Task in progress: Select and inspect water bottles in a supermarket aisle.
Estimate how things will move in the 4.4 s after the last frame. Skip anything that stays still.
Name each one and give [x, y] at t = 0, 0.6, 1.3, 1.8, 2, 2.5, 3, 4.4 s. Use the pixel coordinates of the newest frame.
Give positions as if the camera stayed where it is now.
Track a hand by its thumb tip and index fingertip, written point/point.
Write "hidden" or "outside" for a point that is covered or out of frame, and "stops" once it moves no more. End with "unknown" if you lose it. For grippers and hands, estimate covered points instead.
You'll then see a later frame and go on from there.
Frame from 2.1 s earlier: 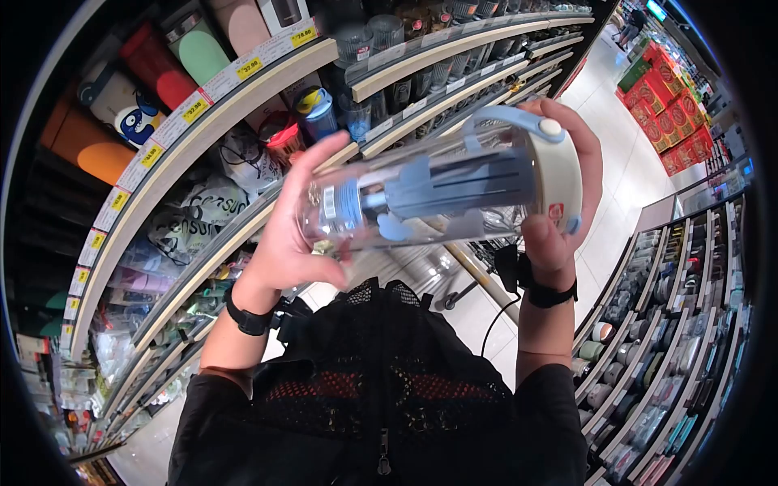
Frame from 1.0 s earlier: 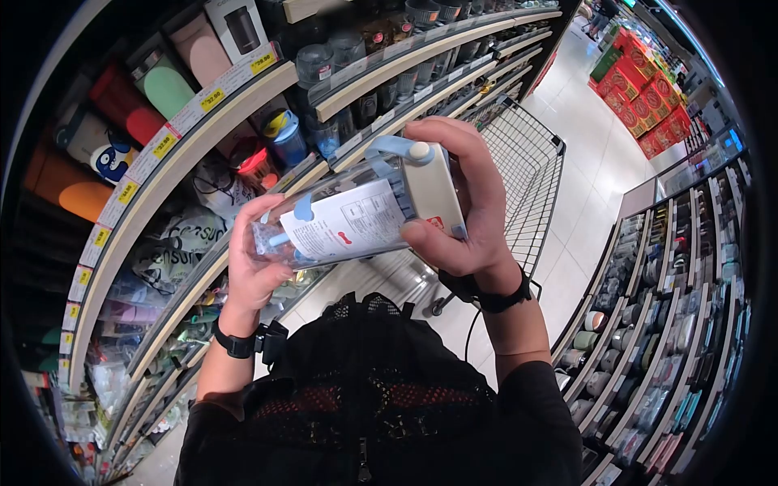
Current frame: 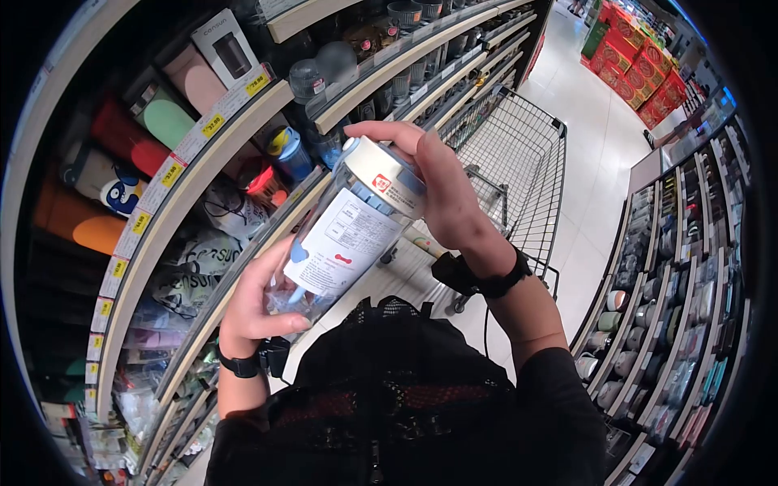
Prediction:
clear water bottle with cream and blue lid: [348, 231] [321, 262] [356, 274] [343, 259] [344, 256] [337, 233] [346, 232] [358, 192]
left hand: [306, 327]/[305, 239] [342, 283]/[305, 219] [347, 276]/[320, 229] [350, 275]/[309, 221] [350, 279]/[311, 220] [352, 288]/[328, 226] [344, 306]/[335, 230] [370, 252]/[300, 177]
right hand: [416, 136]/[353, 134] [316, 306]/[287, 202] [374, 253]/[352, 178] [374, 285]/[348, 266] [365, 272]/[354, 248] [343, 181]/[350, 164] [337, 143]/[341, 142] [395, 146]/[375, 144]

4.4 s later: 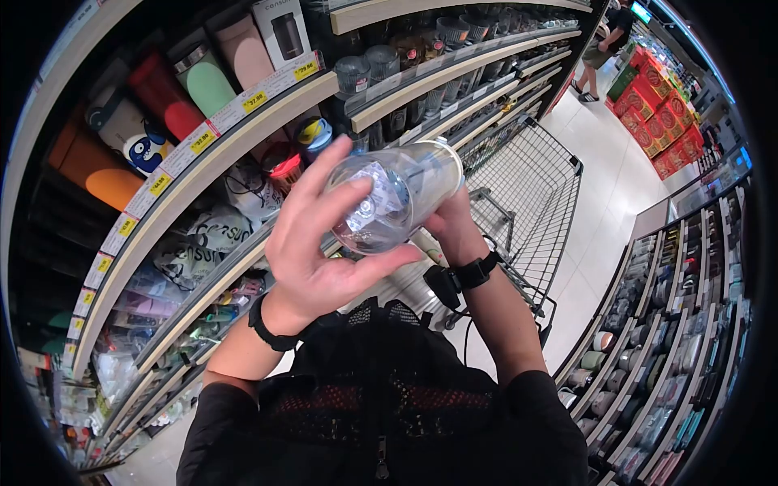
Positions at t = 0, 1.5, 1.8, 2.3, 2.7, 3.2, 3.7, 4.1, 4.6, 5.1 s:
clear water bottle with cream and blue lid: [391, 194] [424, 194] [411, 162] [402, 199] [408, 197] [406, 195] [378, 220] [356, 220] [325, 218] [315, 222]
left hand: [408, 254]/[361, 168] [340, 271]/[240, 183] [311, 234]/[281, 166] [316, 249]/[368, 205] [323, 248]/[360, 187] [315, 259]/[351, 185] [387, 291]/[380, 179] [345, 291]/[374, 205] [286, 267]/[363, 218] [262, 274]/[354, 225]
right hand: [427, 157]/[408, 151] [603, 172]/[577, 128] [574, 97]/[540, 73] [512, 61]/[474, 41] [545, 68]/[514, 26] [550, 57]/[513, 15] [410, 98]/[372, 67] [411, 86]/[400, 78] [399, 160]/[390, 119] [379, 220]/[371, 168]

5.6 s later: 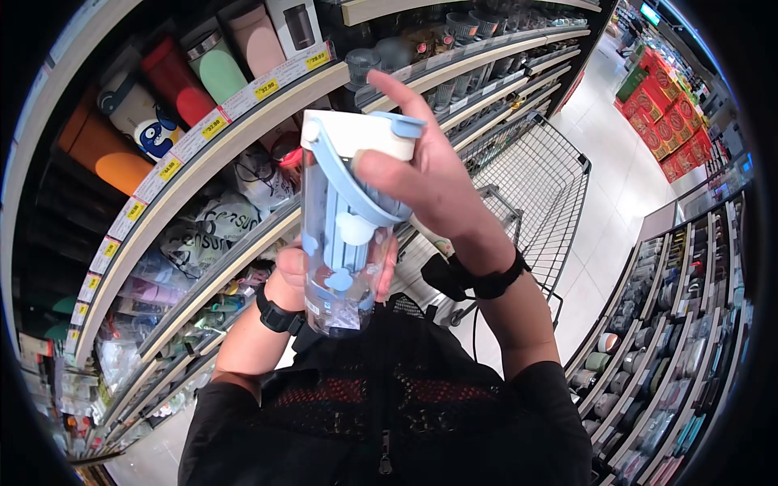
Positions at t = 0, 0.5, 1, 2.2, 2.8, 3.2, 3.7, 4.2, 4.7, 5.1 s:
clear water bottle with cream and blue lid: [353, 216] [364, 188] [373, 215] [358, 297] [392, 269] [491, 158] [493, 238] [485, 260] stops
wire shopping cart: [513, 197] [513, 197] [513, 197] [513, 197] [513, 197] [513, 197] [517, 190] [502, 211] [500, 213] [502, 204]
left hand: [281, 266]/[387, 237] [381, 248]/[338, 171] [372, 264]/[352, 195] [352, 287]/[349, 247] [393, 284]/[394, 221] [472, 220]/[480, 157] [429, 231]/[436, 220] [423, 229]/[431, 222] stops
right hand: [356, 163]/[372, 88] [339, 231]/[396, 101] [352, 255]/[386, 148] [348, 266]/[364, 215] [382, 253]/[451, 207] [499, 161]/[544, 112] [511, 219]/[515, 203] [504, 238]/[508, 223] [505, 237]/[509, 221] [505, 239]/[520, 216]

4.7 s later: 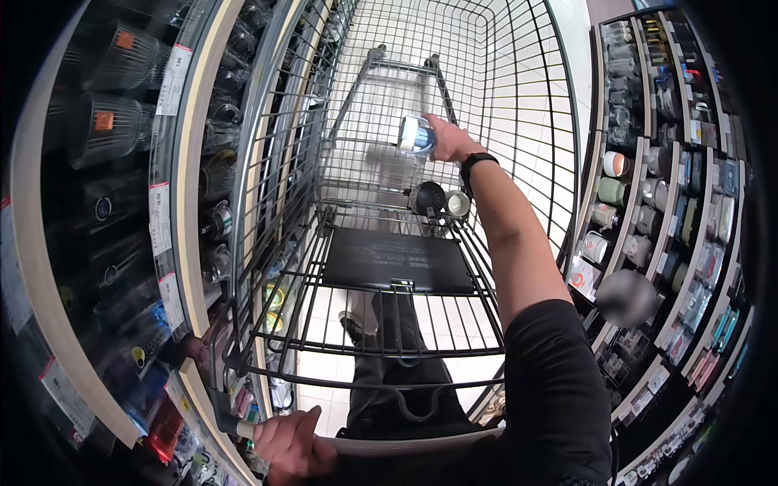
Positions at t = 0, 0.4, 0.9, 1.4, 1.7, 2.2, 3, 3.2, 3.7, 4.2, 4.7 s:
clear water bottle with cream and blue lid: [421, 136] [426, 134] [439, 113] stops
wire shopping cart: [407, 182] [400, 190] [403, 228] [363, 275] [370, 305] [352, 359] [354, 421] [357, 430] [353, 445] [350, 451] [341, 454]
left hand: [316, 441]/[313, 414] [314, 440]/[315, 415] [322, 425]/[323, 419] [369, 439]/[326, 414] [369, 450]/[323, 419] [359, 469]/[320, 440] [345, 481]/[312, 459] [343, 482]/[311, 462] outside/[317, 470] outside/[318, 475] outside/[317, 479]
right hand: [435, 154]/[425, 118] [437, 162]/[439, 105] [513, 127]/[525, 89] [458, 435]/[476, 414] [432, 427]/[470, 407] [408, 452]/[445, 436] [381, 474]/[418, 456] [379, 477]/[414, 462] [375, 484]/[409, 470] outside/[407, 473] outside/[401, 477]

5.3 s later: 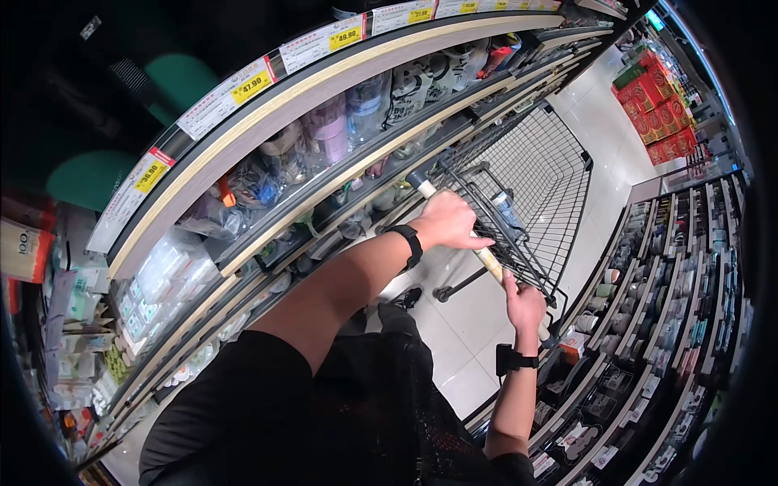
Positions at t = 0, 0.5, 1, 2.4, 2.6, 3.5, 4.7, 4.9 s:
clear water bottle with mint green lid: hidden hidden hidden [314, 218] [321, 230] [392, 265] [431, 321] [432, 329]
left hand: [487, 244]/[454, 227] [479, 249]/[445, 231] [444, 252]/[444, 233] [323, 228]/[309, 206] [327, 245]/[317, 218] [384, 272]/[387, 191] [415, 328]/[430, 280] [410, 335]/[434, 292]
right hand: [505, 271]/[514, 296] [497, 275]/[506, 300] [499, 274]/[507, 303] [498, 279]/[506, 306] [500, 278]/[508, 298] [393, 322]/[400, 247] [439, 361]/[490, 297] [441, 363]/[488, 309]

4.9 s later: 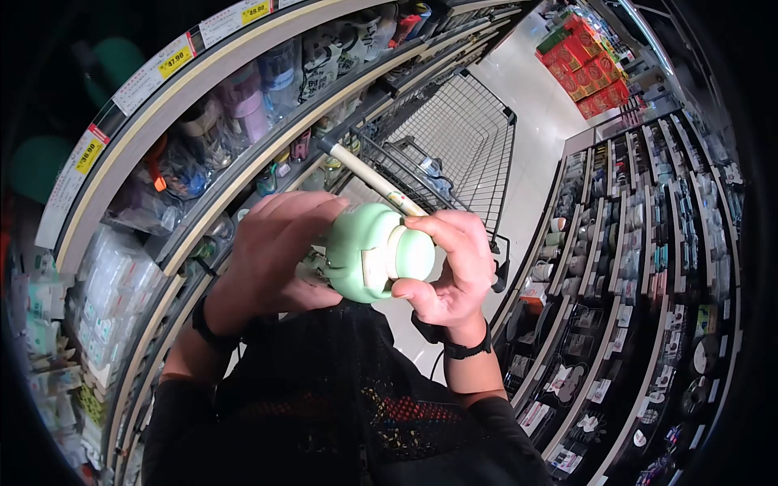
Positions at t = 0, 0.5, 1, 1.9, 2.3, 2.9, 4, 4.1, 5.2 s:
clear water bottle with mint green lid: [361, 253] [374, 253] [368, 244] [361, 254] [358, 251] [376, 239] [342, 243] [340, 243] [358, 249]
left hand: [344, 273]/[351, 207] [364, 289]/[381, 216] [359, 282]/[373, 205] [335, 303]/[380, 220] [310, 303]/[378, 224] [330, 279]/[377, 203] [336, 301]/[346, 203] [334, 300]/[344, 203] [347, 301]/[364, 211]
right hand: [379, 288]/[414, 219] [401, 293]/[428, 224] [404, 271]/[420, 217] [404, 185]/[403, 198] [380, 96]/[354, 173] [423, 109]/[379, 150] [413, 129]/[370, 176] [411, 129]/[368, 176] [438, 140]/[391, 180]

